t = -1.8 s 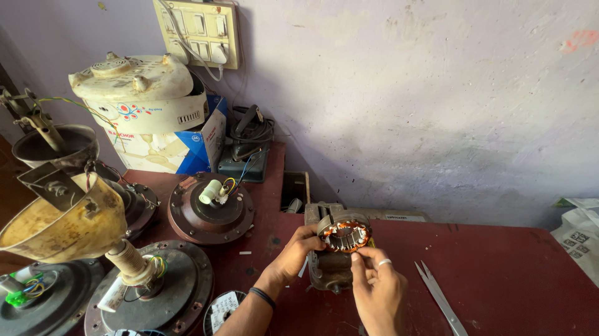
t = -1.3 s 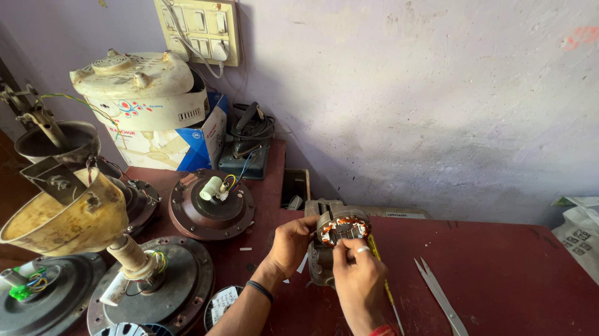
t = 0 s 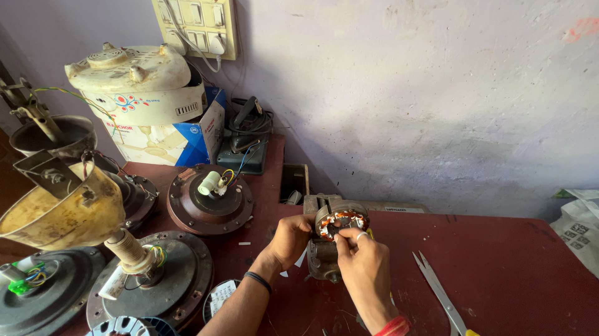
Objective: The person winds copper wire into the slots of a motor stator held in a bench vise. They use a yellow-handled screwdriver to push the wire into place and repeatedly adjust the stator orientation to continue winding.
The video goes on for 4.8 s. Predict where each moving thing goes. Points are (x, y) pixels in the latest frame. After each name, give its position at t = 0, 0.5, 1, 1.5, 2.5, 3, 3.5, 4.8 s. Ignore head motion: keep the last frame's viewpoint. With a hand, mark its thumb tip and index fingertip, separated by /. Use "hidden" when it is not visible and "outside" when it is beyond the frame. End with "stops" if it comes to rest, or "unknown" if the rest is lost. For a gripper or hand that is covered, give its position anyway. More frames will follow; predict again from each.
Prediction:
thin copper wire strand: hidden hidden hidden hidden (329, 257) (341, 262) (343, 262) (335, 259)
left hand: (309, 224)/(333, 223) (311, 228)/(334, 223) (288, 215)/(302, 204) (293, 226)/(300, 224) (306, 229)/(310, 232) (341, 248)/(343, 252) (341, 241)/(350, 250) (334, 245)/(348, 258)
right hand: (338, 237)/(339, 235) (336, 239)/(339, 233) (335, 240)/(335, 234) (331, 247)/(332, 242) (340, 249)/(342, 244) (347, 261)/(348, 257) (359, 239)/(361, 209) (354, 245)/(338, 226)

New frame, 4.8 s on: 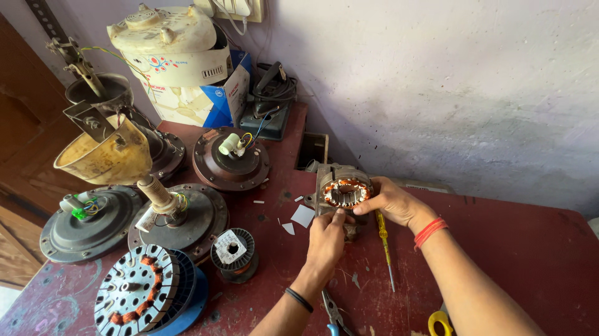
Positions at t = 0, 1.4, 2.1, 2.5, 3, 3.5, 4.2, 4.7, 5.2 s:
thin copper wire strand: (340, 224) hidden hidden hidden (339, 231) (341, 222) (340, 224) (340, 227) (340, 246)
left hand: (338, 210)/(351, 224) (333, 210)/(316, 195) (342, 209)/(339, 185) (340, 211)/(343, 192) (329, 208)/(345, 195) (333, 210)/(342, 197) (346, 213)/(353, 193) stops
right hand: (357, 212)/(345, 193) (347, 207)/(347, 198) (353, 210)/(352, 199) (352, 209)/(352, 192) (349, 208)/(361, 193) (340, 224)/(351, 221) (340, 229)/(345, 220) (338, 232)/(341, 226) (339, 266)/(342, 259)

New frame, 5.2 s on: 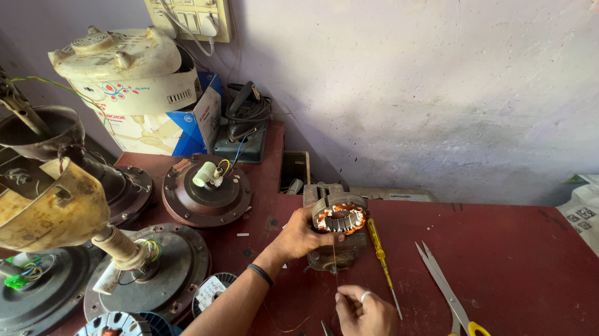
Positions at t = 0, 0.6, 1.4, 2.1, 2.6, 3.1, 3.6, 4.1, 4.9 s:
left hand: (342, 241)/(342, 218) (340, 241)/(342, 217) (338, 238)/(339, 219) (336, 236)/(335, 219) (337, 239)/(335, 221) (336, 238)/(332, 225) (342, 236)/(337, 217) (343, 231)/(338, 210) (333, 230)/(330, 215)
right hand: (339, 296)/(341, 288) (351, 243)/(369, 224) (348, 231)/(360, 210) (344, 233)/(341, 206) (345, 236)/(344, 216) (346, 237)/(345, 217) (350, 229)/(345, 214) (349, 226)/(346, 210) (348, 226)/(345, 208)

